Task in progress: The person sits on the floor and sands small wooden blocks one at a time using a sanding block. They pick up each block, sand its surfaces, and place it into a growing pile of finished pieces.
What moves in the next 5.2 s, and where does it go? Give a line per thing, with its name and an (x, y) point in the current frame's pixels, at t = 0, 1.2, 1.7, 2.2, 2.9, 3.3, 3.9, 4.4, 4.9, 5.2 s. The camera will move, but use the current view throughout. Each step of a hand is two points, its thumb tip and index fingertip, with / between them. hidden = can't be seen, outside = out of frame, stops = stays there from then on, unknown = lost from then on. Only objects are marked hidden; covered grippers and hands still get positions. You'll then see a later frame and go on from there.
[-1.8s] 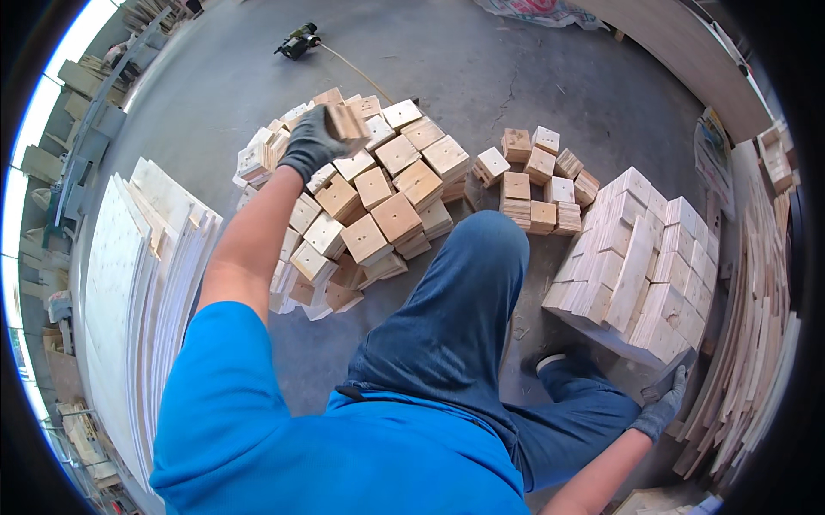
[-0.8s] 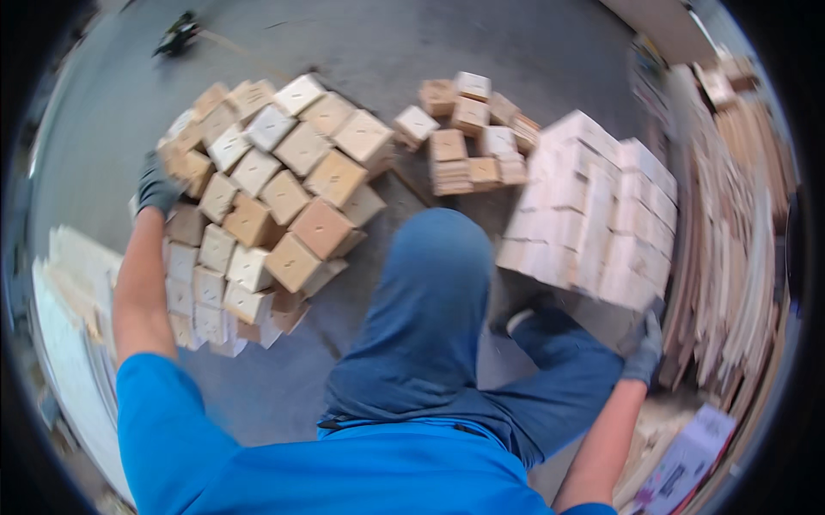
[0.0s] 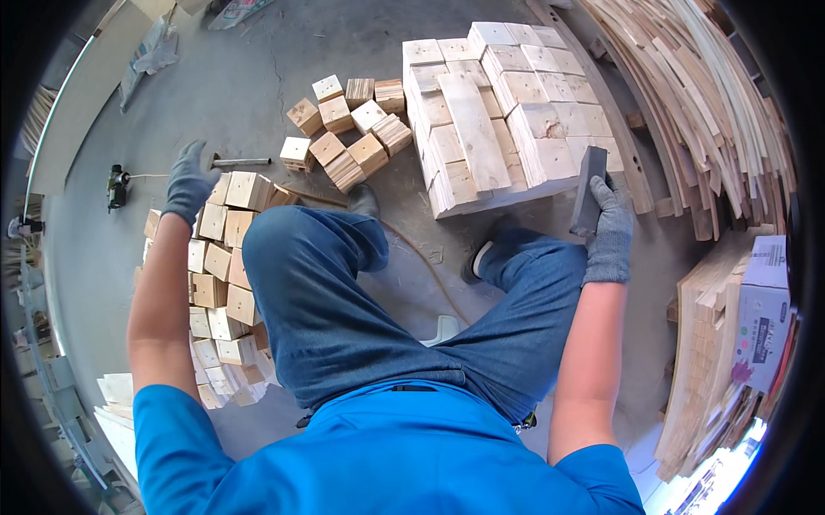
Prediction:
black sanding block: (589, 191) (609, 238) (611, 245) (614, 256) (581, 204) (569, 194) (567, 190) (558, 181) (567, 188) (570, 191)
layered wooden block: (327, 149) (327, 149) (332, 152) (333, 150) (333, 114) (320, 70) (393, 66) (477, 131) (503, 140) (507, 141)
left hand: (215, 167)/(203, 140) (326, 167)/(327, 138) (330, 174)/(323, 142) (333, 168)/(322, 141) (326, 138)/(310, 114) (300, 73)/(280, 70) (359, 57)/(368, 63) (474, 134)/(455, 105) (495, 165)/(498, 124) (504, 169)/(503, 105)
right hand: (594, 180)/(594, 174) (623, 240)/(630, 232) (624, 249)/(632, 241) (625, 266)/(635, 255) (577, 204)/(597, 190) (565, 200)/(582, 171) (560, 193)/(577, 167) (551, 185)/(571, 159) (560, 192)/(579, 167) (563, 197)/(583, 172)

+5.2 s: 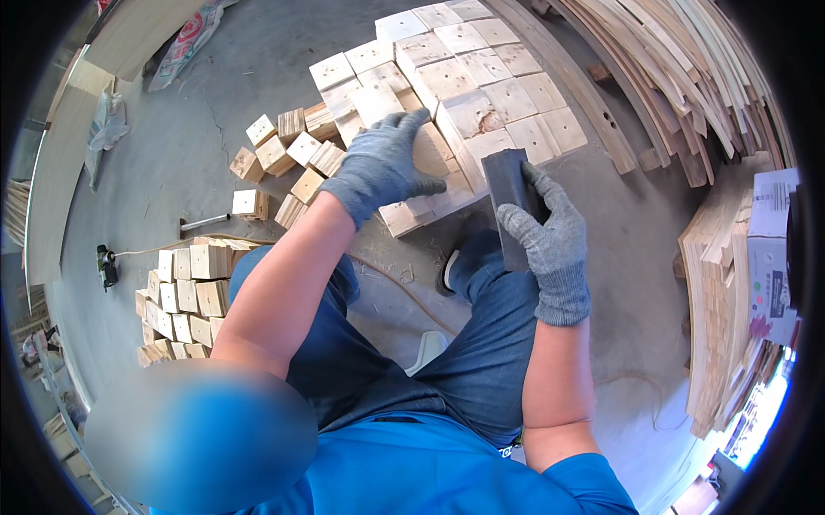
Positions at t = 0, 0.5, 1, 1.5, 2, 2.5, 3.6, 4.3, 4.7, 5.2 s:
black sanding block: (511, 200) (477, 185) (435, 149) (439, 157) (438, 151) (459, 143) (430, 170) (444, 155) (457, 143) (493, 138)
layered wooden block: (425, 157) (409, 163) (398, 165) (396, 164) (397, 162) (400, 161) (389, 159) (387, 158) (388, 155) (394, 153)
left hand: (433, 187)/(417, 112) (409, 204)/(374, 135) (417, 203)/(390, 144) (414, 205)/(391, 145) (412, 207)/(388, 148) (412, 206)/(389, 148) (410, 207)/(388, 148) (411, 203)/(388, 148) (411, 205)/(388, 150) (397, 197)/(374, 124)
right hand: (500, 212)/(526, 170) (468, 214)/(490, 170) (433, 182)/(441, 137) (441, 183)/(447, 141) (441, 185)/(441, 144) (449, 179)/(453, 138) (437, 194)/(440, 154) (440, 184)/(448, 140) (449, 174)/(463, 132) (487, 160)/(507, 125)

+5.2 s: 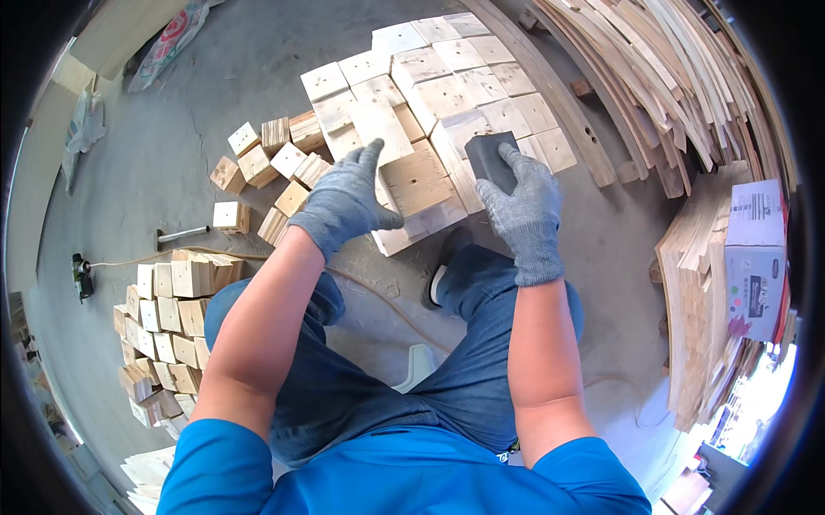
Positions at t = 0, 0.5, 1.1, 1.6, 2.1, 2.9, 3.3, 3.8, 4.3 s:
black sanding block: (492, 161) (520, 162) (508, 161) (476, 167) (417, 179) (467, 181) (456, 195) (498, 173) (505, 168)
layered wooden block: (416, 183) (416, 183) (416, 183) (416, 183) (416, 183) (416, 183) (416, 183) (416, 183) (454, 191)
left hand: (394, 217)/(372, 141) (332, 148)/(323, 79) (388, 166)/(345, 67) (381, 166)/(378, 113) (380, 166)/(372, 138) (407, 176)/(400, 129) (398, 159)/(400, 141) (398, 218)/(382, 136) (420, 221)/(415, 147)
right hand: (486, 182)/(506, 148) (507, 183)/(533, 150) (499, 187)/(523, 150) (470, 195)/(489, 152) (418, 219)/(431, 158) (459, 191)/(474, 153) (456, 197)/(465, 161) (490, 184)/(512, 150) (497, 183)/(521, 150)

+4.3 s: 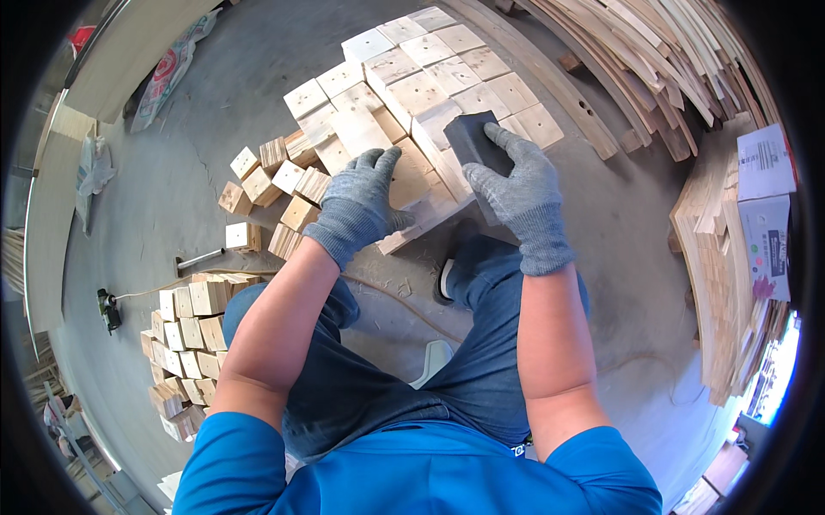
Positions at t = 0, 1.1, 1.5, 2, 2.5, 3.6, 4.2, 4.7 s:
black sanding block: (477, 152) (481, 144) (474, 144) (474, 145) (463, 153) (398, 133) (407, 181) (416, 207)
layered wooden block: (404, 182) (406, 183) (403, 179) (392, 158) (389, 194) (367, 206) (356, 210) (361, 210)
left hand: (406, 217)/(391, 147) (365, 178)/(366, 174) (367, 174)/(366, 174) (371, 171)/(346, 155) (382, 229)/(354, 174) (404, 222)/(371, 176) stops
right hand: (470, 168)/(493, 131) (472, 164)/(495, 126) (468, 165)/(489, 128) (468, 165)/(488, 127) (461, 175)/(478, 134) (398, 160)/(410, 121) (406, 203)/(414, 161) (415, 233)/(421, 188)

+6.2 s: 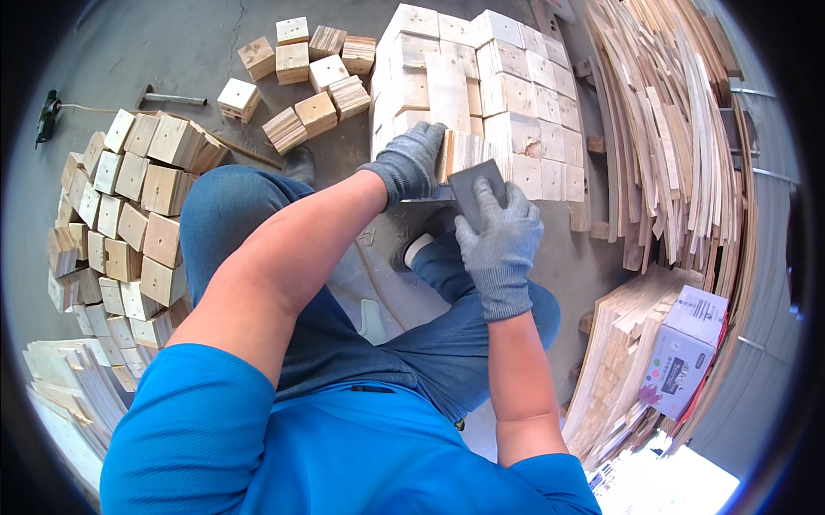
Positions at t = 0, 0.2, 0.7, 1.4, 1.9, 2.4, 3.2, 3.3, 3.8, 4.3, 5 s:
black sanding block: (477, 192) (485, 208) (494, 175) (485, 171) (489, 173) (505, 185) (490, 160) (490, 160) (481, 203) (476, 219) (490, 212)
layered wooden block: (464, 154) (468, 158) (460, 159) (448, 155) (448, 155) (448, 145) (436, 145) (437, 145) (438, 146) stops
left hand: (441, 183)/(441, 130) (441, 182)/(442, 130) (438, 192)/(441, 122) (444, 158)/(439, 121) (426, 191)/(433, 114) (438, 178)/(447, 113) (426, 179)/(437, 115) (428, 181)/(438, 116) (428, 178)/(437, 116) (429, 178)/(438, 116) (432, 181)/(444, 109)
right hand: (466, 222)/(484, 182) (470, 235)/(488, 197) (478, 195)/(506, 168) (470, 192)/(498, 166) (473, 190)/(503, 166) (485, 200)/(518, 178) (469, 180)/(498, 155) (470, 182)/(499, 156) (456, 220)/(487, 196) (458, 240)/(485, 208) (470, 229)/(500, 208)

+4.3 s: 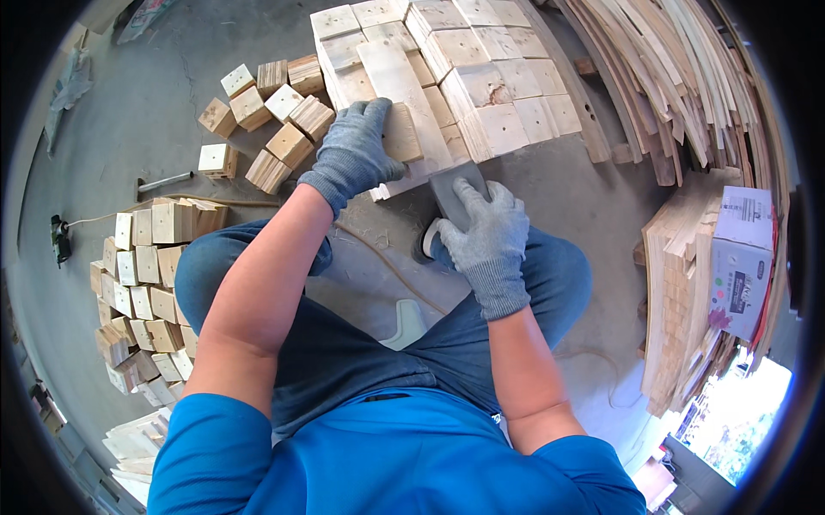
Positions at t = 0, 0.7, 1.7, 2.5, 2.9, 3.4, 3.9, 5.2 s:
black sanding block: (458, 192) (474, 179) (482, 167) (438, 147) (426, 111) (466, 174) (452, 108) (452, 112)
layered wooden block: (396, 134) (398, 134) (417, 140) (420, 144) (414, 144) (430, 140) stops
left hand: (398, 168)/(382, 104) (400, 171)/(383, 95) (412, 181)/(390, 114) (421, 181)/(397, 120) stops
right hand: (447, 221)/(463, 177) (458, 204)/(484, 170) (463, 193)/(493, 157) (428, 176)/(448, 134) (422, 138)/(436, 99) (448, 194)/(472, 154) (442, 131)/(462, 96) (443, 135)/(462, 99)

